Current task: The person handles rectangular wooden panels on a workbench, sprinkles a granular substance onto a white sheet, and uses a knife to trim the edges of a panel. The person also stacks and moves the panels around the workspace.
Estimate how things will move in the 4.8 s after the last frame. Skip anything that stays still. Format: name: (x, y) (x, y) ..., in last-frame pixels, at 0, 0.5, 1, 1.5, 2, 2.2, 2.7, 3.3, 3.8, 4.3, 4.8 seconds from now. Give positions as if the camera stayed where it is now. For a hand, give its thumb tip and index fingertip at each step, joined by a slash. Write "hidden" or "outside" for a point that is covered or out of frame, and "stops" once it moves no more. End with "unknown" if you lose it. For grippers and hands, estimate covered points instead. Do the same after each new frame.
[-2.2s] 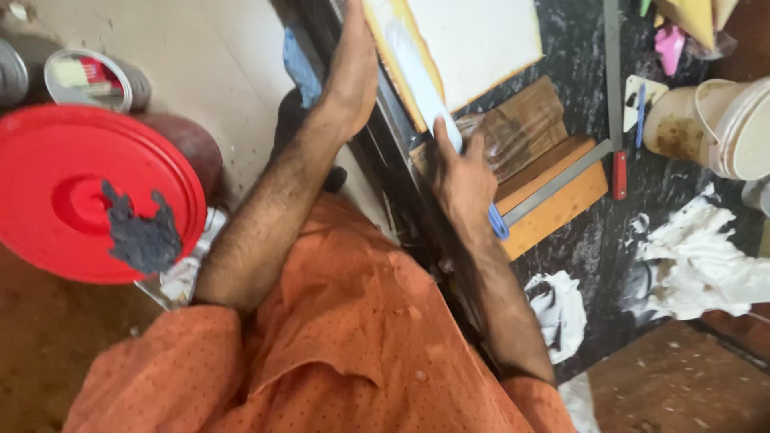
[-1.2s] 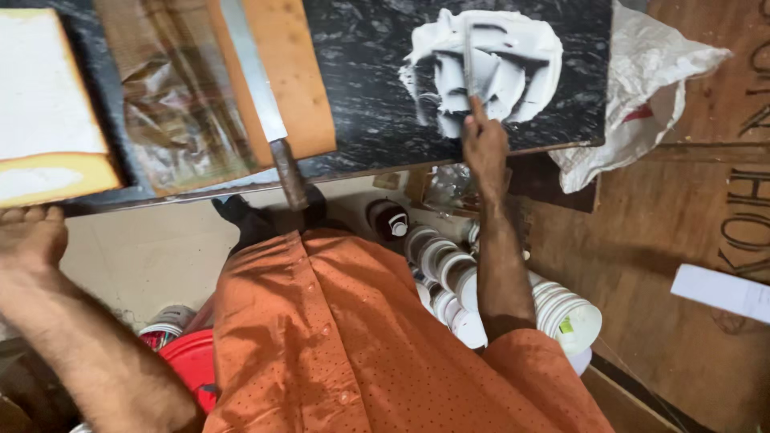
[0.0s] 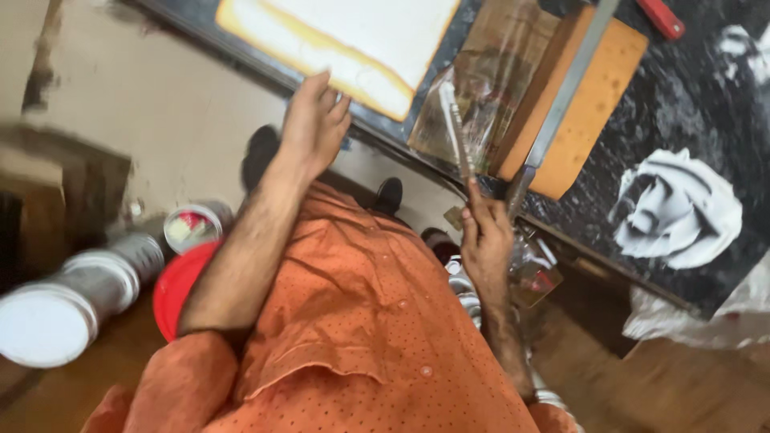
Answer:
blue-handled icing spatula: (463, 162) (312, 151) (350, 134) (327, 147) (298, 131) (240, 102) (273, 114) (261, 109) (202, 106) (586, 293) (634, 264)
left hand: (320, 75)/(332, 70) (160, 15)/(198, 22) outside/(148, 6) outside outside outside outside outside outside (331, 147)/(386, 166) (632, 278)/(595, 251)
right hand: (465, 210)/(471, 183) (291, 187)/(308, 165) (310, 168)/(335, 147) (290, 167)/(307, 141) (256, 152)/(270, 121) (224, 138)/(230, 101) (249, 158)/(254, 114) (247, 154)/(268, 129) (172, 166)/(200, 123) (543, 303)/(580, 306) (604, 329)/(648, 327)

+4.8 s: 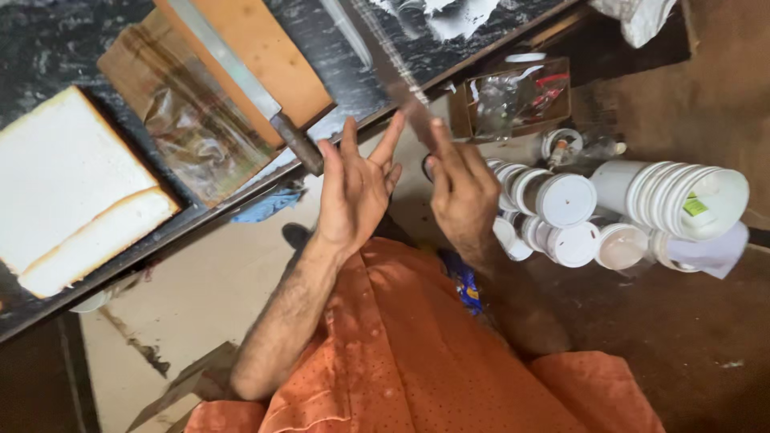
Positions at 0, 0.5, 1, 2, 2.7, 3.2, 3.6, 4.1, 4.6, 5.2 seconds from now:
blue-handled icing spatula: (397, 78) outside stops
white bucket of golden crumbs: (547, 196) (547, 196) (550, 191) (206, 249) (65, 290) (43, 302) (27, 303) outside outside outside
round white bucket lid: (567, 200) (567, 200) (571, 197) (164, 260) outside outside stops
left hand: (313, 145)/(354, 116) (416, 164)/(411, 136) (458, 196)/(451, 186) (167, 320)/(132, 260) (53, 391)/outside (38, 391)/outside (21, 386)/outside outside outside outside
right hand: (437, 160)/(439, 125) (434, 104)/(447, 97) (569, 206)/(547, 199) (171, 321)/(158, 293) outside (34, 364)/(14, 351) (10, 335)/outside outside outside outside

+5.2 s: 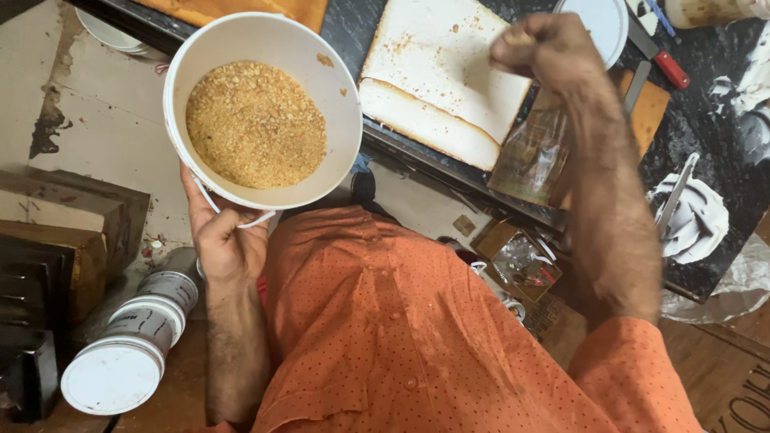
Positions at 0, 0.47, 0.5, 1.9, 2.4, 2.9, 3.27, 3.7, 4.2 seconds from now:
white bucket of golden crumbs: (262, 113) (247, 120) (249, 119) (253, 150) (302, 127) (323, 114) (309, 107) (301, 111) (291, 151)
left hand: (242, 216)/(192, 137) (235, 226)/(177, 149) (236, 224)/(178, 148) (235, 245)/(181, 169) (264, 201)/(228, 124) (273, 171)/(250, 87) (262, 165)/(248, 85) (249, 163)/(244, 94) (255, 224)/(245, 171)
right hand: (499, 50)/(497, 47) (503, 79)/(498, 75) (497, 74)/(493, 73) outside (535, 92)/(537, 93) (552, 68)/(544, 65) (557, 57)/(561, 54) (528, 141)/(522, 135) (541, 108)/(552, 95)

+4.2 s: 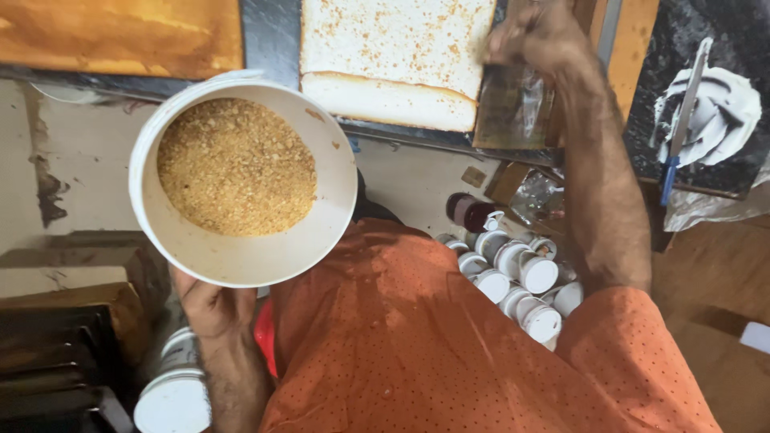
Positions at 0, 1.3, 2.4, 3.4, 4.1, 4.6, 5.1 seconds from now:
white bucket of golden crumbs: (243, 180) (266, 247) (259, 244) (315, 224) (373, 212) (332, 174) (257, 221)
left hand: (228, 266)/(202, 216) (275, 326)/(215, 283) (268, 338)/(205, 290) (300, 309)/(230, 244) (346, 282)/(299, 213) (317, 266)/(255, 204) (270, 315)/(203, 260)
right hand: (505, 48)/(513, 29) (429, 89)/(436, 88) (350, 85)/(338, 90) unknown

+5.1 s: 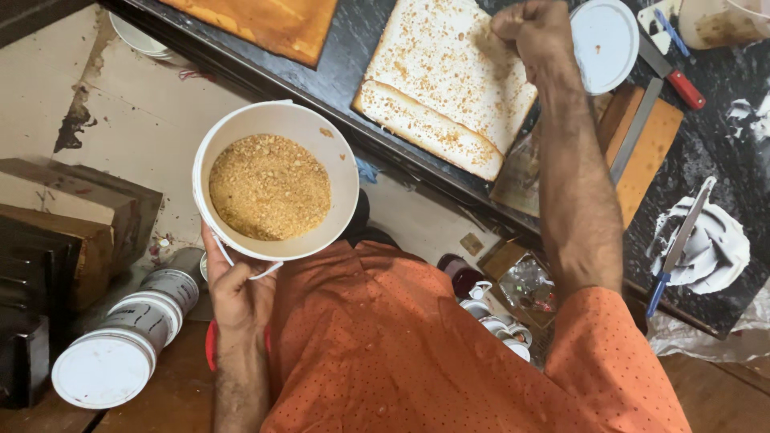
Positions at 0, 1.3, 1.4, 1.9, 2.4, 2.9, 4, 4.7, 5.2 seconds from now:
white bucket of golden crumbs: (277, 182) (314, 197) (313, 201) (295, 203) (273, 197) (348, 195) (398, 136) (443, 161) (572, 310)
round white bucket lid: (602, 46) (602, 46) (602, 46) (602, 46) (602, 46) (602, 46) (602, 46) (627, 109) (573, 339)
left hand: (255, 272)/(213, 199) (281, 268)/(261, 208) (280, 270)/(259, 213) (269, 283)/(230, 211) (259, 282)/(223, 221) (310, 274)/(282, 200) (328, 197)/(311, 115) (357, 191)/(371, 114) (520, 282)/(534, 255)
right hand: (500, 24)/(498, 25) (544, 92)/(541, 90) (541, 79)/(539, 77) (449, 23)/(447, 18) (428, 108)/(426, 111) (490, 134)/(487, 131) (513, 118)/(508, 94) (586, 164)/(606, 154) (573, 330)/(595, 332)

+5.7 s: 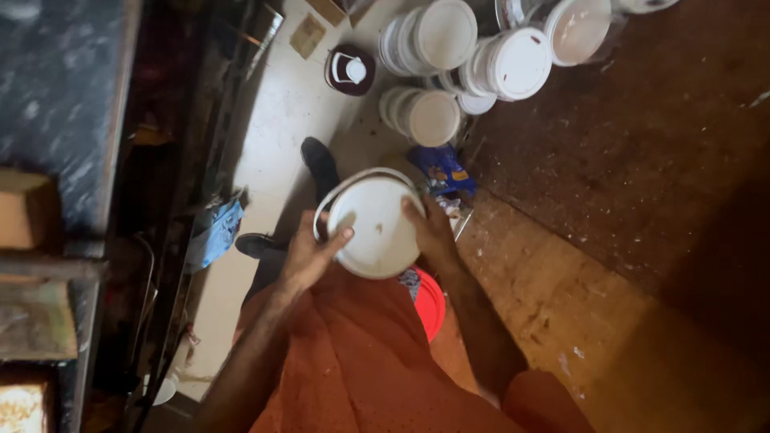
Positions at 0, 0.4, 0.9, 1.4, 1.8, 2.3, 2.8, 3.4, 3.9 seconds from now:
white bucket of golden crumbs: (373, 224) (465, 27) (439, 32) hidden hidden hidden hidden hidden hidden
round white bucket lid: (378, 226) (485, 25) (462, 23) hidden hidden hidden hidden hidden hidden
left hand: (344, 231)/(325, 224) (281, 266)/(271, 253) (180, 370)/(170, 348) outside outside outside outside outside outside
right hand: (405, 197)/(405, 191) (478, 58)/(489, 50) (414, 62)/(420, 56) outside outside outside outside outside outside

